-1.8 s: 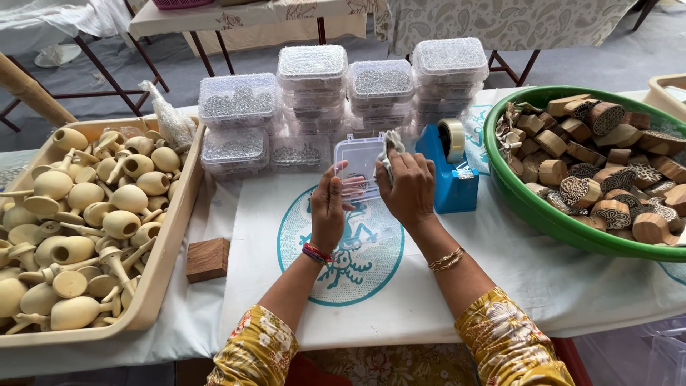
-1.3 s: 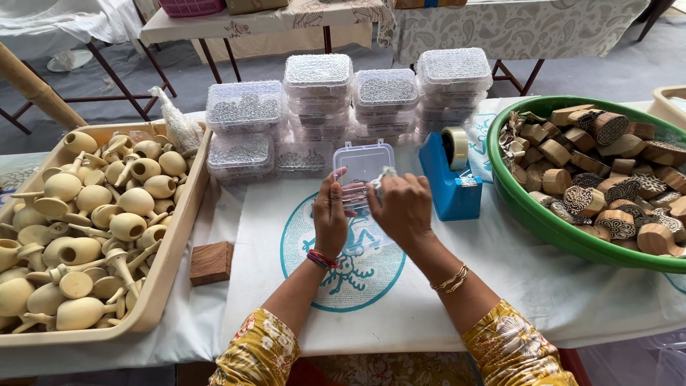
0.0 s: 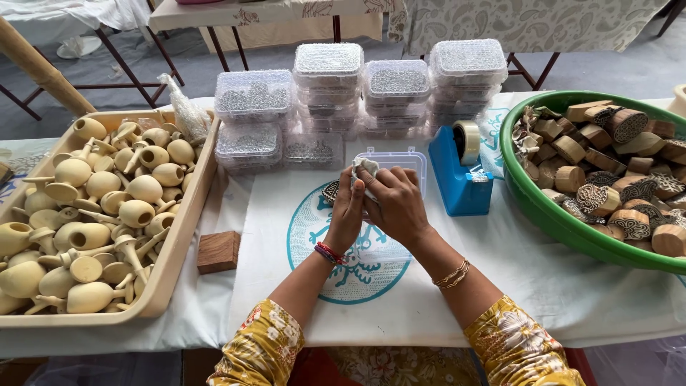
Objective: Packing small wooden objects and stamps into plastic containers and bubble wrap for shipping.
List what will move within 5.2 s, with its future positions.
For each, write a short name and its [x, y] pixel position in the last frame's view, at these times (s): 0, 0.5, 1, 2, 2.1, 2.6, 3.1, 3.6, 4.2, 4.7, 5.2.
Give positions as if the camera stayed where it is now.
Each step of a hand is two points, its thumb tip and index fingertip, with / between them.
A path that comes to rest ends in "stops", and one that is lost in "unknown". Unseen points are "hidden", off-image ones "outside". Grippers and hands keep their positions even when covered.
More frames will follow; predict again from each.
clear plastic hinged box: [390, 177] [375, 175] [365, 171] [376, 174] [382, 176] [375, 168] [384, 186] [386, 189] [386, 187] [386, 189] [366, 173]
grey-white wiping cloth: [366, 172] [397, 157] [392, 165] [405, 170] [430, 162] [367, 166] [402, 159] [408, 162] [404, 160] [402, 160] [393, 159]
left hand: [357, 182]/[365, 166] [346, 175]/[354, 158] [337, 176]/[341, 156] [359, 185]/[364, 156] [369, 194]/[372, 158] [365, 191]/[367, 164] [373, 199]/[374, 162] [377, 200]/[381, 167] [375, 200]/[380, 167] [377, 202]/[382, 169] [350, 179]/[353, 152]
right hand: [359, 191]/[359, 165] [388, 167]/[396, 145] [379, 173]/[396, 168] [419, 156]/[412, 173] [416, 152]/[413, 164] [374, 182]/[373, 172] [397, 161]/[398, 146] [399, 161]/[402, 156] [397, 164]/[399, 161] [396, 165]/[399, 161] [385, 171]/[387, 166]

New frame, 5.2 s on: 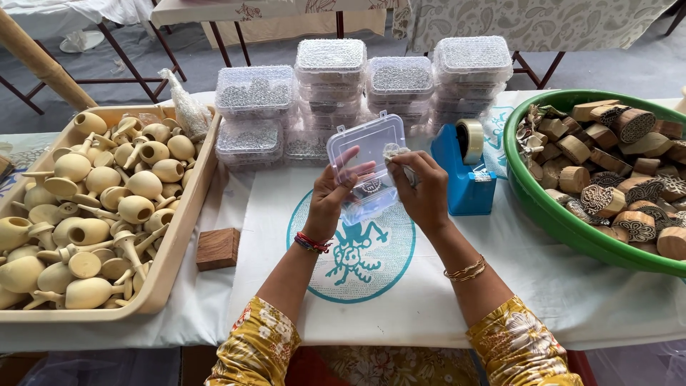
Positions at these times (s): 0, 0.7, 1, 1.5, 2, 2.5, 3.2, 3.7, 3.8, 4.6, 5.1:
clear plastic hinged box: [368, 169] [354, 144] [385, 152] [413, 150] [383, 171] [372, 193] [364, 190] [364, 197] stops
grey-white wiping cloth: [396, 155] [385, 186] [412, 175] [416, 173] [419, 171] [421, 169] [448, 158] [471, 148] [501, 149] [488, 209] [488, 209]
carved wooden LOVE stamp: [370, 184] [370, 184] [370, 184] [363, 184] [329, 167] [362, 204] [356, 208] [357, 212] stops
carved wooden LOVE stamp: [334, 188] [334, 188] [334, 188] hidden hidden hidden hidden hidden hidden [330, 195] [376, 198]
left hand: [352, 175]/[355, 148] [330, 173]/[331, 135] [358, 190]/[375, 160] [369, 210]/[350, 169] [346, 184]/[328, 155] [367, 229]/[357, 188] [333, 206]/[334, 192] [339, 195]/[329, 189] [340, 194]/[331, 189] [319, 157]/[339, 163] [349, 206]/[350, 183]
right hand: [387, 168]/[389, 162] [351, 202]/[367, 152] [379, 176]/[390, 143] [440, 137]/[442, 140] [410, 157]/[408, 152] [393, 174]/[411, 165] [380, 215]/[366, 195] [458, 141]/[466, 142] [498, 147]/[508, 139] [411, 184]/[424, 152] [378, 221]/[370, 177]

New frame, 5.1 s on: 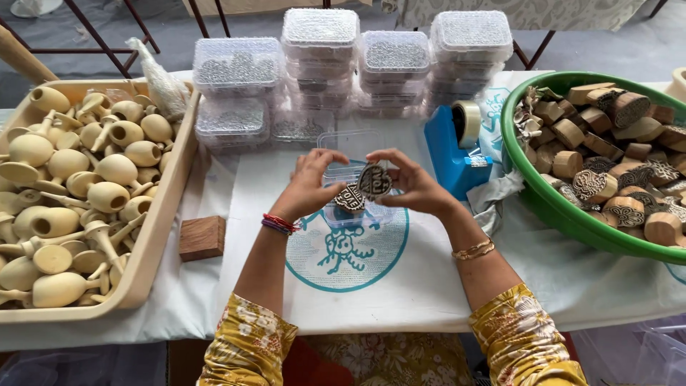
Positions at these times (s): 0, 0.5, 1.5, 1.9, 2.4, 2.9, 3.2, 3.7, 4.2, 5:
carved wooden LOVE stamp: [374, 181] [379, 171] [381, 178] [384, 186] [380, 192] [379, 194] [380, 183] [375, 192] stops
left hand: [345, 189]/[345, 165] [357, 220]/[354, 180] [352, 216]/[346, 187] [346, 213]/[344, 183] [346, 212]/[345, 184] [345, 216]/[344, 185] [340, 219]/[345, 185] [342, 218]/[348, 184] stops
right hand: [376, 205]/[367, 159] [380, 195]/[372, 151] [374, 201]/[377, 163] [373, 215]/[384, 170] [388, 209]/[387, 181] [386, 211]/[391, 185] [384, 202]/[391, 181] [373, 213]/[375, 178] [381, 215]/[375, 187] [383, 213]/[380, 188]

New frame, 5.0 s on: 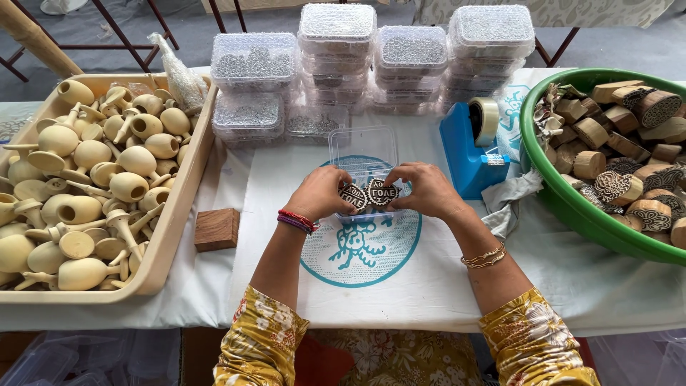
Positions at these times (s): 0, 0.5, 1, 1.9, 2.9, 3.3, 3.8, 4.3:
clear plastic hinged box: [363, 177] [364, 176] [368, 195] [369, 180] [373, 181] [371, 179] [363, 181] [359, 182]
grey-white wiping cloth: [509, 197] [509, 197] [509, 197] [509, 197] [509, 197] [498, 214] [386, 177] [362, 176]
carved wooden LOVE stamp: [353, 197] [351, 197] [351, 197] [352, 182] stops
carved wooden LOVE stamp: [382, 193] [381, 193] [381, 193] [381, 177] stops
left hand: [354, 215]/[350, 184] [326, 143]/[329, 143] [354, 207]/[344, 193] [355, 214]/[350, 155] [358, 219]/[352, 151] [353, 211]/[337, 141] [355, 215]/[344, 159] [355, 216]/[343, 162]
right hand: [390, 212]/[387, 186] [397, 205]/[410, 130] [392, 206]/[385, 178] [386, 215]/[378, 164] [389, 207]/[385, 161] [485, 206]/[492, 180] [392, 171]/[386, 158] [368, 189]/[361, 183]

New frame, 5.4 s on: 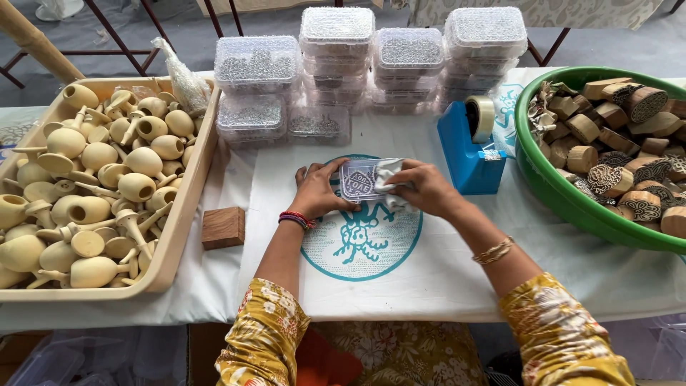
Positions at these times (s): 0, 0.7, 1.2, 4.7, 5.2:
clear plastic hinged box: [370, 180] [367, 179] [367, 181] [350, 209] [350, 209]
grey-white wiping cloth: [390, 180] [350, 175] [390, 167] [497, 219] [497, 219]
bubble wrap sheet: hidden hidden hidden [637, 383] [458, 163]
left hand: [358, 216]/[347, 161] [358, 214]/[346, 160] [360, 215]/[346, 160] [617, 373]/[641, 368] [412, 150]/[420, 153]
right hand: [390, 191]/[384, 186] [354, 174]/[347, 165] [393, 164]/[393, 162] outside/[679, 366] unknown

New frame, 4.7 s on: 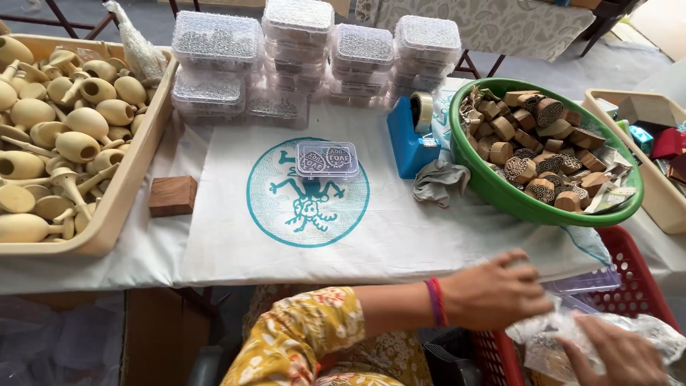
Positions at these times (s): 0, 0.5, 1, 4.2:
bubble wrap sheet: [549, 325] [412, 137] [366, 116] [575, 259]
left hand: [532, 310]/[549, 303] [374, 124]/[380, 128] [330, 132]/[329, 111] [426, 219]/[433, 166]

